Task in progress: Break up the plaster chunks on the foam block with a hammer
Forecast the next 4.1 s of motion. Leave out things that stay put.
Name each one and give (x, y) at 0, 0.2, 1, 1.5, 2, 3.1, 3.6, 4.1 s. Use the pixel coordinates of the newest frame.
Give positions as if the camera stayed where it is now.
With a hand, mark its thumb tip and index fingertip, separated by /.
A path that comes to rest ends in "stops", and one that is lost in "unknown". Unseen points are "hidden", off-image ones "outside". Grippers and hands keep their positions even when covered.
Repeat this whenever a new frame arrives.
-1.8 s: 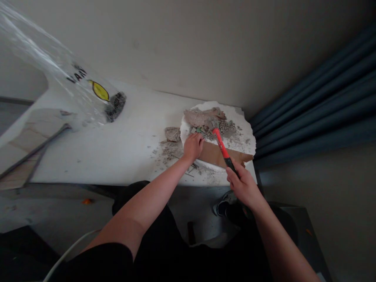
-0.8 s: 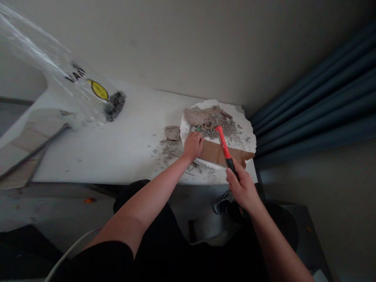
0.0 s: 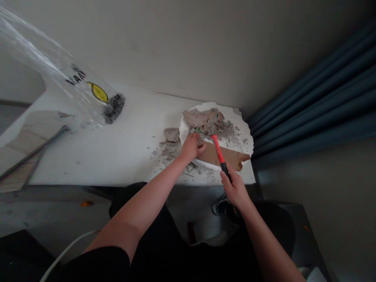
hammer with red and black handle: (219, 151) (217, 151) (221, 157) (213, 157) (213, 155) (215, 155) (250, 160) (248, 163)
left hand: (204, 146)/(201, 138) (205, 146)/(199, 139) (205, 147)/(198, 141) (205, 146)/(198, 140) (205, 146)/(198, 139) (185, 145)/(183, 142) (184, 171)/(183, 170) unknown
right hand: (222, 173)/(219, 163) (221, 173)/(218, 164) (219, 179)/(218, 166) (217, 176)/(216, 165) (217, 173)/(215, 163) (218, 174)/(217, 162) (249, 176)/(251, 166) (250, 180)/(251, 170)

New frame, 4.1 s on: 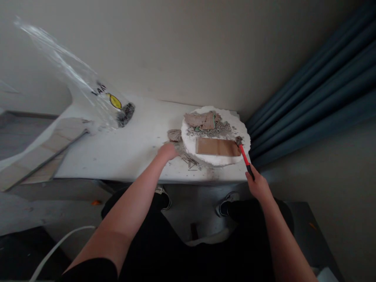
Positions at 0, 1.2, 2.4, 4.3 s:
hammer with red and black handle: (245, 157) (246, 158) (246, 158) (226, 140)
right hand: (247, 172)/(249, 164) (246, 175)/(249, 167) (246, 175)/(248, 167) (229, 157)/(228, 149)

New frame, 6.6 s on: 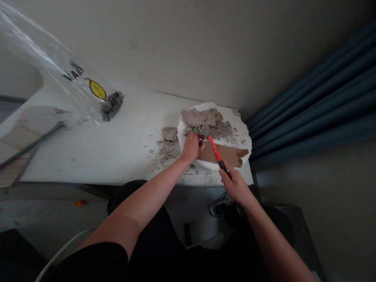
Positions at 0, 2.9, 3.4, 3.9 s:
hammer with red and black handle: (216, 152) (236, 158) hidden hidden
left hand: (202, 142)/(202, 138) (189, 167)/(185, 165) (183, 162)/(182, 160) (178, 144)/(179, 142)
right hand: (221, 171)/(218, 162) (236, 177)/(236, 165) unknown

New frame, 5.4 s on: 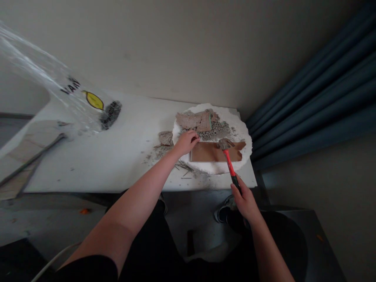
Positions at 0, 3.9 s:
hammer with red and black handle: (229, 163) (212, 156)
right hand: (232, 186)/(233, 173) (217, 176)/(215, 165)

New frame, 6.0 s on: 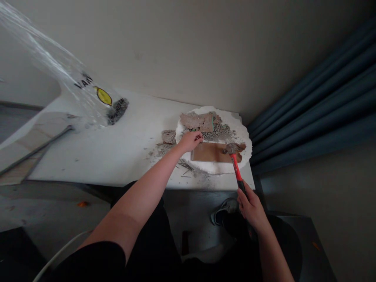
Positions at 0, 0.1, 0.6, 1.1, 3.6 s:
hammer with red and black handle: hidden (237, 168) (237, 168) hidden (215, 153)

